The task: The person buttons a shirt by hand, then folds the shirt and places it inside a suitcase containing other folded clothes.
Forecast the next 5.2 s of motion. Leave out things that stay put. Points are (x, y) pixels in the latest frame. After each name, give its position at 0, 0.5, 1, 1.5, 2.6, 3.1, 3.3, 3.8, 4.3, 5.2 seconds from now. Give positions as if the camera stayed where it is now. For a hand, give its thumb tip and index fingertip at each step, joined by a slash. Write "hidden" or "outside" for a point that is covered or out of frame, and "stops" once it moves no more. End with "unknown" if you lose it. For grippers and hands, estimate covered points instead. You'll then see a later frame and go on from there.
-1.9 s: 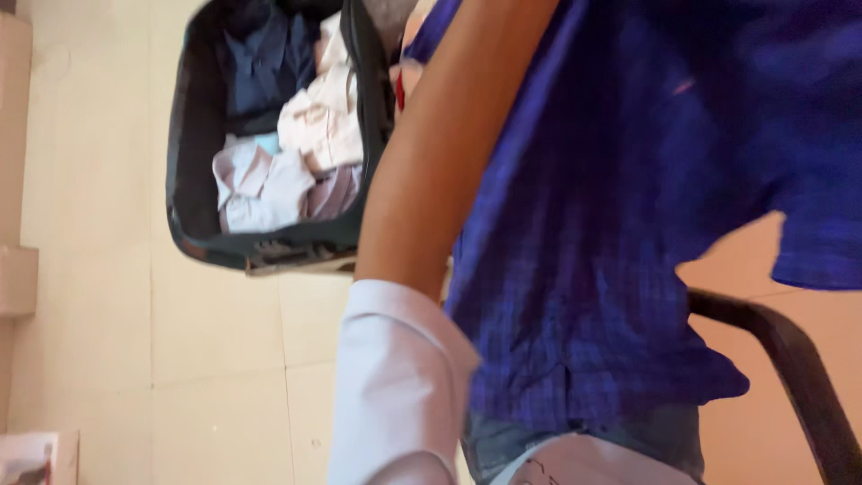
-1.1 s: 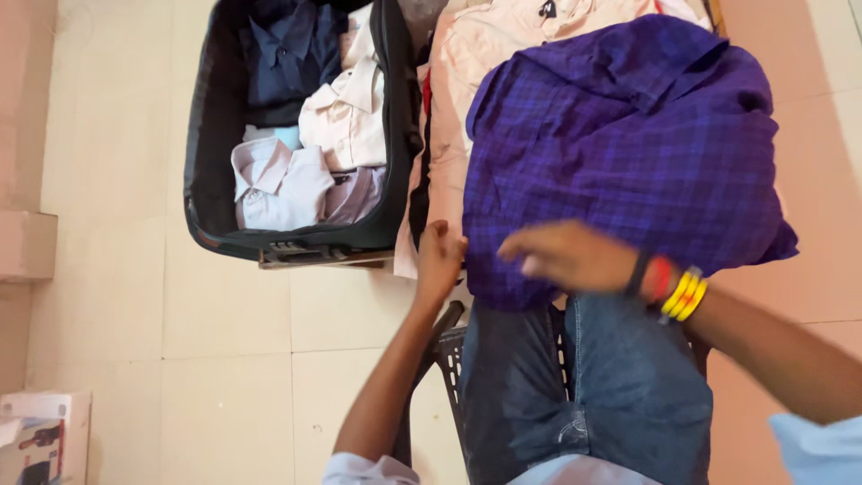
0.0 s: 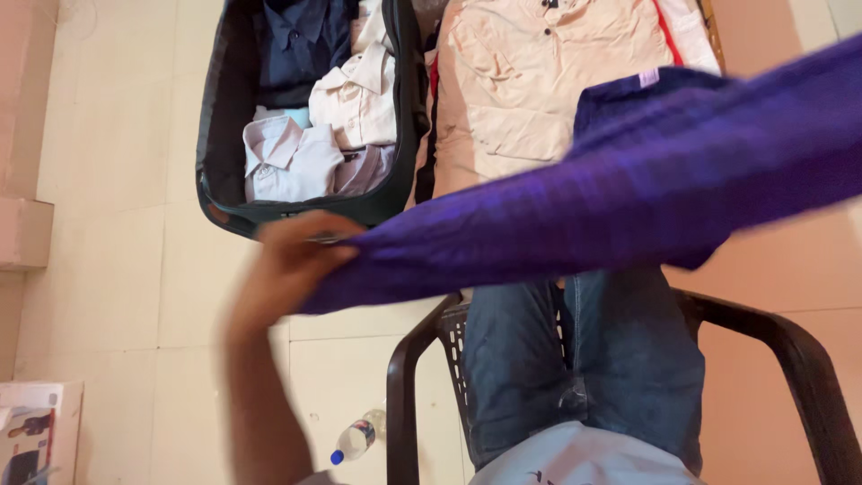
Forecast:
purple plaid shirt: (606, 195) (573, 106) (572, 143) (587, 158) (566, 179) (563, 166) (560, 167) (565, 170) (562, 159) (542, 175)
right hand: (723, 56)/(739, 42) (681, 80)/(702, 75) (684, 260)/(704, 254) (751, 230)/(735, 226) (656, 45)/(678, 36) (685, 19)/(704, 37) (701, 34)/(710, 61) outside/(720, 4) outside (641, 320)/(649, 281)

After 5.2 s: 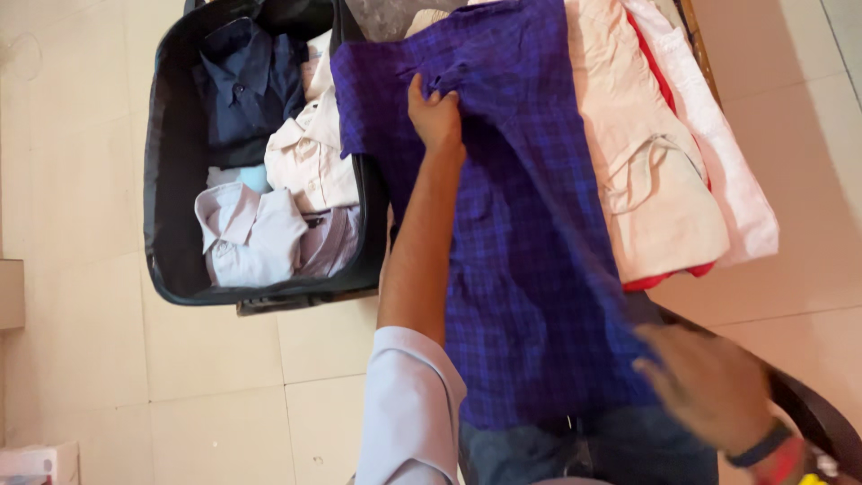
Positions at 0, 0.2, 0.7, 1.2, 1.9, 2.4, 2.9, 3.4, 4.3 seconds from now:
purple plaid shirt: (519, 209) (514, 212) (512, 213) (514, 223) (510, 230) (517, 248) (521, 264) (526, 249) (514, 250)
left hand: (457, 92)/(420, 72) (456, 126)/(423, 110) (545, 374)/(536, 343) (534, 428)/(528, 393) (560, 387)/(567, 377) (524, 410)/(525, 393) (520, 446)/(509, 411) (480, 397)/(449, 351) (488, 400)/(485, 383)
right hand: (638, 368)/(644, 322) (609, 422)/(588, 351) (590, 425)/(567, 386) (604, 484)/(564, 432) (637, 387)/(653, 372) (666, 401)/(684, 398) (680, 445)/(698, 429) (668, 470)/(662, 419) (521, 340)/(502, 292)

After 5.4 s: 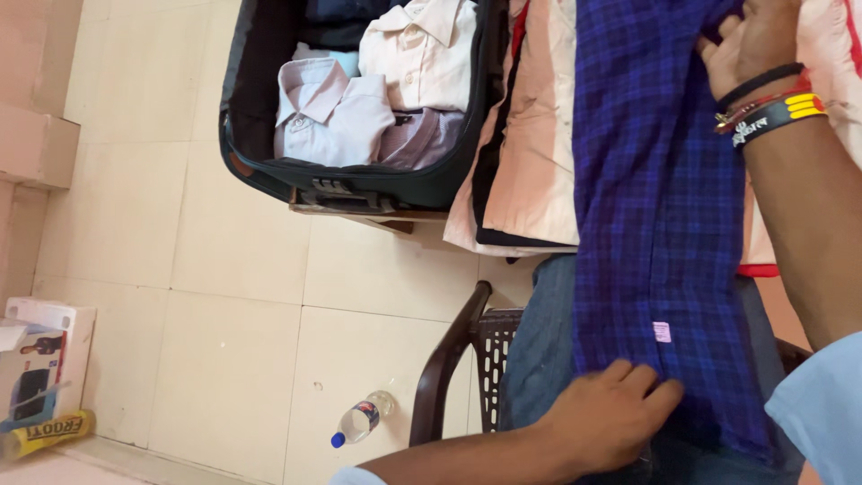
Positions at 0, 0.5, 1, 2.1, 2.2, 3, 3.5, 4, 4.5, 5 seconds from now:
purple plaid shirt: (656, 168) (652, 166) (655, 173) (651, 215) (652, 216) (654, 222) (651, 220) (661, 165) (665, 172) (669, 167)
left hand: (639, 424)/(668, 387) (620, 413)/(625, 399) (636, 445)/(645, 433) (568, 422)/(576, 411) (581, 421)/(588, 408) (570, 394)/(601, 381) (556, 410)/(596, 402) (584, 176)/(584, 194) (582, 219)/(598, 182) (628, 186)/(635, 155)

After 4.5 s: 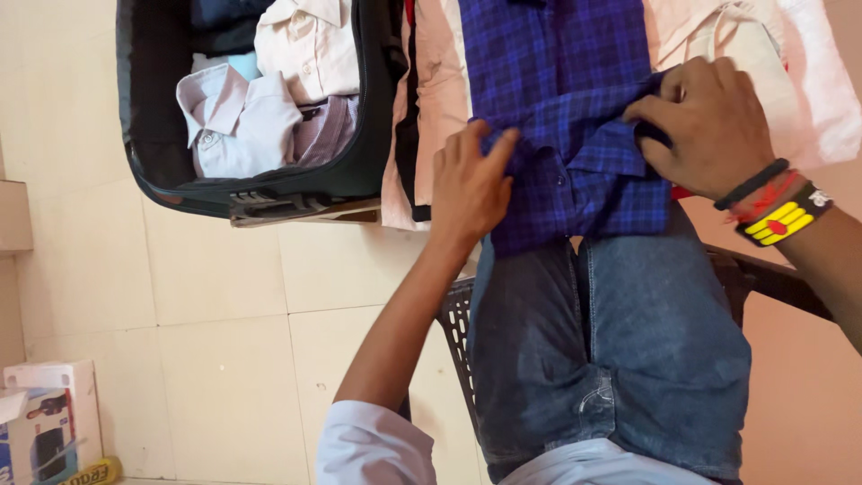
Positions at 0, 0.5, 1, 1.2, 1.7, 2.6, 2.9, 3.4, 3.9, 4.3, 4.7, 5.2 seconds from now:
purple plaid shirt: (566, 108) (566, 102) (565, 92) (564, 90) (566, 96) (566, 117) (565, 108) (559, 104) (558, 111) (560, 104) (557, 102) (570, 117)
left hand: (501, 174)/(505, 134) (531, 130)/(530, 98) (498, 238)/(520, 210) (495, 239)/(525, 207) (484, 247)/(518, 214) (479, 165)/(485, 160) (501, 161)/(479, 125) (573, 193)/(564, 134) (515, 245)/(533, 204) (504, 225)/(519, 190) (493, 211)/(492, 188) (489, 198)/(482, 188)
right hand: (650, 140)/(633, 114) (621, 95)/(635, 62) (643, 227)/(645, 182) (652, 235)/(645, 185) (671, 210)/(655, 195) (663, 116)/(659, 119) (637, 111)/(640, 82) (572, 200)/(572, 134) (629, 237)/(621, 203) (643, 187)/(643, 173) (660, 197)/(655, 171) (695, 150)/(685, 133)

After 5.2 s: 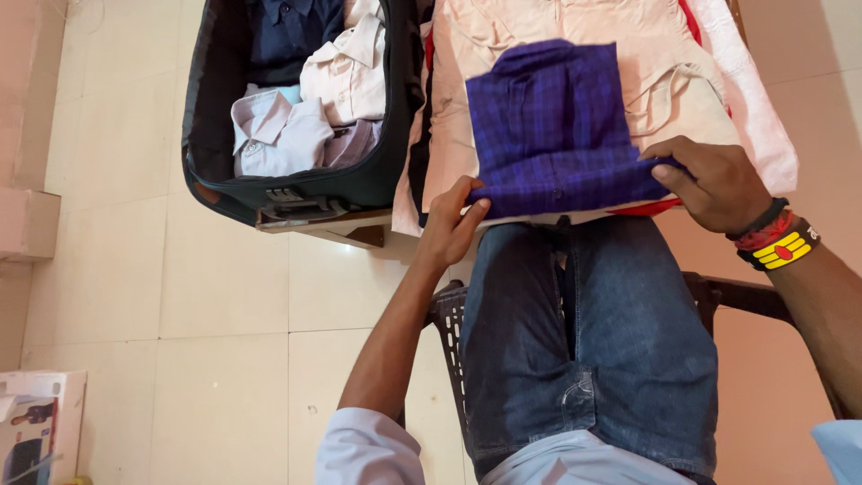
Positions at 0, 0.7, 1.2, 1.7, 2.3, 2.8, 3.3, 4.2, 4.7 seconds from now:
purple plaid shirt: (556, 137) (565, 164) (558, 153) (556, 155) (556, 152) (555, 153) (576, 133) (561, 178) (553, 171)
left hand: (486, 199)/(482, 192) (482, 164)/(484, 161) (506, 143)/(499, 117) (558, 173)/(547, 126) (507, 177)/(478, 147) (498, 178)/(497, 176) (530, 199)/(544, 154) (492, 183)/(510, 174) (485, 176)/(456, 166)
right hand: (657, 170)/(650, 157) (642, 127)/(637, 116) (593, 108)/(601, 88) (549, 157)/(552, 112) (553, 208)/(552, 153) (562, 226)/(542, 178) (566, 202)/(571, 150) (632, 152)/(632, 133) (617, 157)/(634, 134)

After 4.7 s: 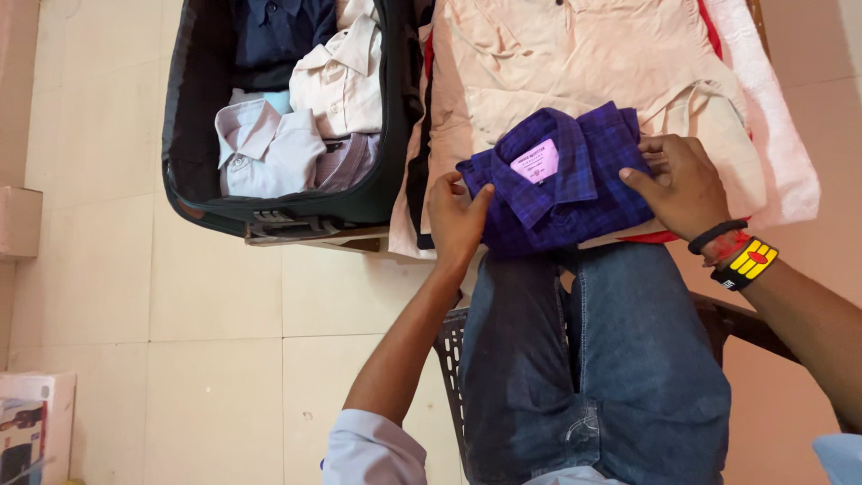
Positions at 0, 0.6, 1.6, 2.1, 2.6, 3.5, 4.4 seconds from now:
purple plaid shirt: (559, 186) (564, 183) (571, 182) (425, 92) (264, 40) (291, 54) (294, 45)
left hand: (487, 190)/(457, 177) (482, 179)/(474, 165) (507, 191)/(493, 180) (345, 117)/(337, 101) (208, 43)/(186, 26) (248, 37)/(242, 38) (254, 35)/(248, 38)
right hand: (626, 173)/(646, 149) (635, 171)/(652, 153) (637, 166)/(628, 153) (507, 74)/(499, 53) (320, 42)/(326, 23) (304, 70)/(312, 30) (299, 69)/(310, 40)

